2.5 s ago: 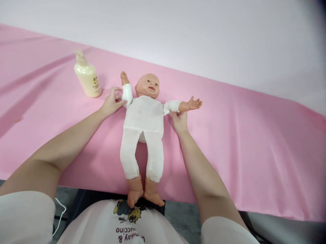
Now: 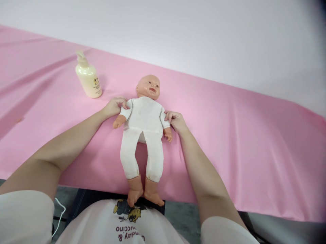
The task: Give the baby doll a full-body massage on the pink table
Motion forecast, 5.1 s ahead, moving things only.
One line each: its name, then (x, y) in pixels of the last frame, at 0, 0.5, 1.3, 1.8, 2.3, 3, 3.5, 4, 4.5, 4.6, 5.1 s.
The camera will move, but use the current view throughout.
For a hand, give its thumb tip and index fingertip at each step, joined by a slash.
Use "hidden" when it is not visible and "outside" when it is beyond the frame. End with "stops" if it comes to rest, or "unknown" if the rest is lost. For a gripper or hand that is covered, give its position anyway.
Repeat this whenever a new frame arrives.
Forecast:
left hand: (129, 110)/(125, 110) (128, 103)/(125, 93) (127, 100)/(124, 105) (128, 105)/(125, 92) (124, 107)/(124, 100) (101, 87)/(108, 90) (102, 90)/(108, 90) (116, 99)/(111, 90) (131, 112)/(129, 100) (133, 115)/(134, 106) (133, 113)/(131, 102)
right hand: (165, 119)/(170, 122) (170, 111)/(175, 101) (166, 108)/(163, 115) (163, 112)/(164, 106) (164, 114)/(166, 107) (181, 127)/(180, 127) (162, 170)/(158, 168) (186, 156)/(164, 150) (169, 141)/(153, 141) (165, 139)/(151, 140) (165, 159)/(148, 159)

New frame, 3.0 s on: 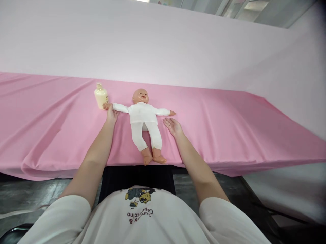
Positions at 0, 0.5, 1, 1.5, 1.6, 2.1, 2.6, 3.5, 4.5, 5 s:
left hand: (111, 102)/(115, 103) (112, 104)/(115, 104) (123, 107)/(118, 103) (135, 112)/(133, 105) (137, 114)/(136, 108) (136, 113)/(134, 107) (121, 105)/(116, 103) (137, 115)/(139, 111) (121, 104)/(119, 104) (138, 114)/(138, 108)
right hand: (170, 118)/(169, 119) (163, 144)/(161, 145) (173, 126)/(161, 128) (162, 122)/(153, 126) (160, 122)/(152, 126) (162, 131)/(152, 136) (169, 156)/(158, 158) (157, 124)/(151, 130) (172, 154)/(161, 156) (160, 124)/(155, 131)

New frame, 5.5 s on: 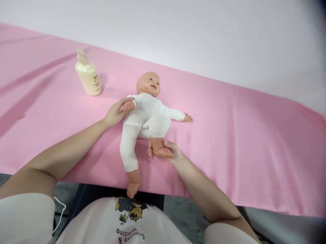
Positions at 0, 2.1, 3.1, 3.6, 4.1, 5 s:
left hand: (132, 110)/(133, 99) (118, 96)/(114, 89) (131, 111)/(137, 106) (128, 105)/(127, 95) (117, 97)/(113, 86) (129, 110)/(137, 102)
right hand: (164, 141)/(150, 147) (179, 190)/(155, 184) (160, 133)/(152, 138) (169, 156)/(152, 157) (165, 179)/(154, 185) (160, 138)/(152, 145)

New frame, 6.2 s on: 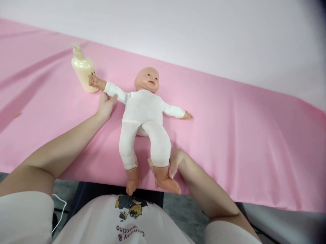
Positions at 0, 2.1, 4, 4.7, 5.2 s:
left hand: (119, 94)/(114, 89) (127, 103)/(127, 92) (128, 104)/(127, 92) (132, 109)/(134, 97) (117, 94)/(116, 88)

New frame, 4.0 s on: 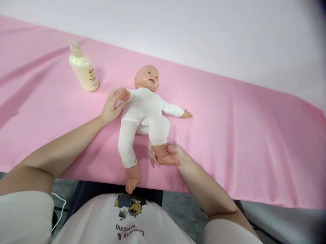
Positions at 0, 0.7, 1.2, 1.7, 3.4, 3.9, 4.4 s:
left hand: (127, 103)/(126, 90) (130, 108)/(132, 95) (116, 93)/(115, 86) (127, 103)/(126, 91) (128, 104)/(129, 93) (129, 108)/(136, 103) (126, 101)/(125, 90)
right hand: (169, 149)/(155, 155) (162, 140)/(148, 148) (155, 168)/(145, 176) (169, 146)/(151, 151) unknown

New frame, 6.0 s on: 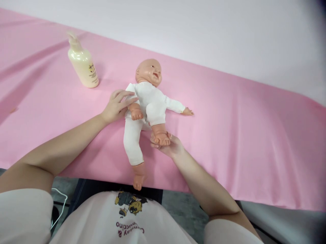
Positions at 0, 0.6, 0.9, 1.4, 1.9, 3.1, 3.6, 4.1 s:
baby doll with white body: (146, 107) (144, 108) (137, 111) (140, 110) stops
left hand: (131, 105)/(137, 100) (120, 92)/(117, 79) (114, 88)/(111, 77) (126, 101)/(133, 92) (128, 103)/(137, 99) (118, 92)/(117, 81) (129, 103)/(136, 98) (126, 99)/(129, 88)
right hand: (164, 134)/(151, 134) (168, 178)/(139, 160) (169, 192)/(144, 180) (174, 153)/(148, 148) (164, 132)/(150, 135) unknown

